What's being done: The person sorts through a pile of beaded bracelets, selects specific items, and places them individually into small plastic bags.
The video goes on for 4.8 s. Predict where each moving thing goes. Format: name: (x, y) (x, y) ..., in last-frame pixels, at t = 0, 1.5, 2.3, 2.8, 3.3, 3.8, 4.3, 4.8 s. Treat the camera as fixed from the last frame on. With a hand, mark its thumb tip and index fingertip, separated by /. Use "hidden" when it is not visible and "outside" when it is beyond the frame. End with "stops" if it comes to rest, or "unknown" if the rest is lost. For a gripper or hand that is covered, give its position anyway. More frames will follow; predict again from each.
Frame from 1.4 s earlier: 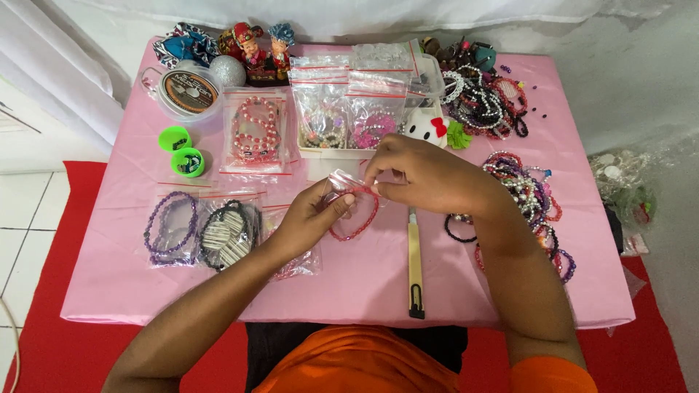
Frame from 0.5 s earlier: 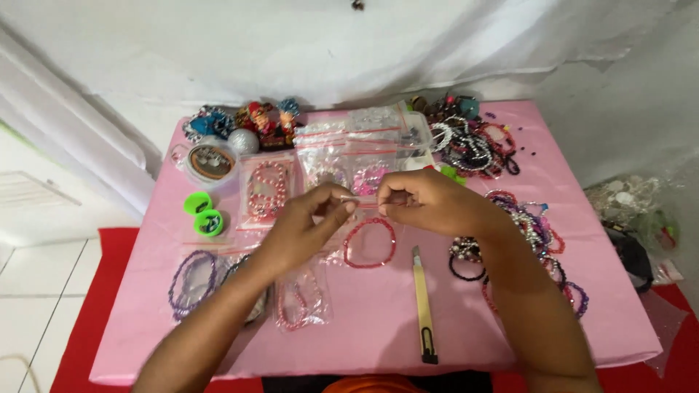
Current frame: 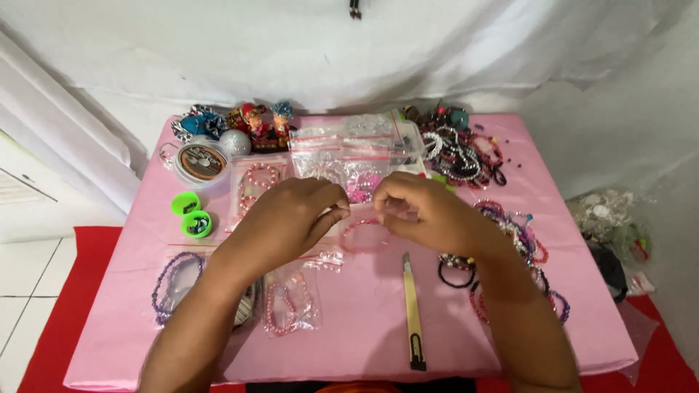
clear zip bag with red bead bracelet: (364, 231) (339, 262) (338, 262) (328, 259) (321, 247) (296, 227) (320, 219) (249, 186)
left hand: (340, 210)/(339, 208) (337, 237)/(333, 233) (342, 229)/(341, 232) (326, 231)/(326, 235) (311, 223)/(307, 218) (289, 216)/(291, 206) (318, 217)/(322, 208) (244, 181)/(235, 162)
right hand: (385, 219)/(383, 216) (361, 231)/(365, 238) (356, 232)/(363, 234) (363, 237)/(370, 236) (382, 219)/(387, 221) (394, 198)/(388, 189) (386, 204)/(381, 185) (374, 208)/(368, 202)

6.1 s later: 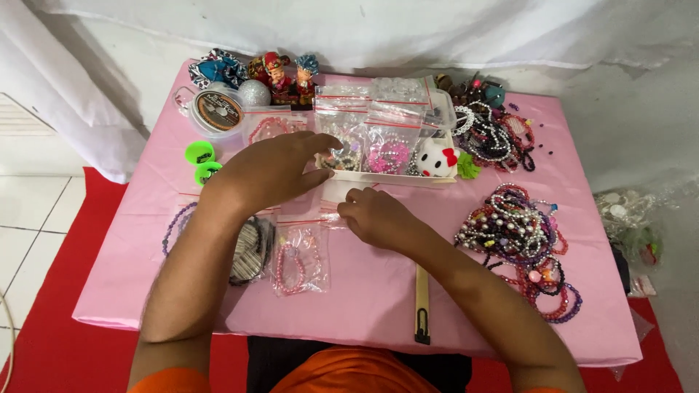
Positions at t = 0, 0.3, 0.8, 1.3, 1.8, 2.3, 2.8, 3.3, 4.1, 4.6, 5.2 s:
empty clear zip bag: (337, 203) (349, 182) (362, 189) (383, 152) (391, 185) (368, 171) (372, 203) (400, 245) (390, 267) (383, 253) (383, 253)
bunch of mixed bead bracelets: (507, 228) (507, 228) (507, 228) (507, 228) (507, 228) (507, 228) (507, 228) (507, 228) (507, 228) (514, 227) (571, 208)
left hand: (320, 175)/(332, 150) (341, 166)/(350, 137) (352, 175)/(354, 180) (356, 163)/(340, 159) (390, 218)/(375, 210) (351, 178)/(332, 182) (363, 186)/(342, 191) (389, 300)/(414, 204) (400, 301)/(415, 246) (381, 292)/(399, 227) (391, 266)/(399, 243)
right hand: (351, 220)/(347, 221) (366, 179)/(362, 174) (397, 164)/(388, 172) (413, 154)/(418, 159) (398, 201)/(398, 214) (399, 177)/(386, 175) (396, 232)/(391, 226) (430, 264)/(424, 263) (407, 282)/(395, 280) (498, 258)/(502, 213) (586, 212)/(589, 192)

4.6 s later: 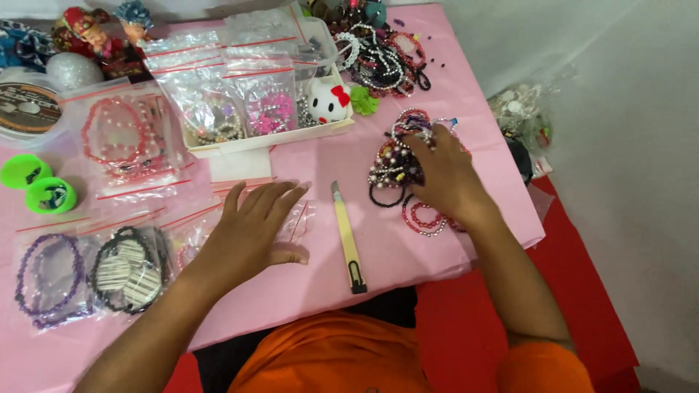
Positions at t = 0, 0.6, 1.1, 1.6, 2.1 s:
bunch of mixed bead bracelets: (404, 160) (450, 126) (416, 158) (408, 163) (408, 163)
black bead bracelet with yellow and red charms: hidden (484, 103) (424, 144) (415, 154) (462, 112)
left hand: (306, 260)/(304, 189) (304, 233)/(307, 207) (302, 231)/(305, 209) stops
right hand: (413, 187)/(406, 142) (476, 121)/(475, 100) (438, 155)/(441, 137) (415, 164)/(413, 147) (467, 99)/(468, 94)

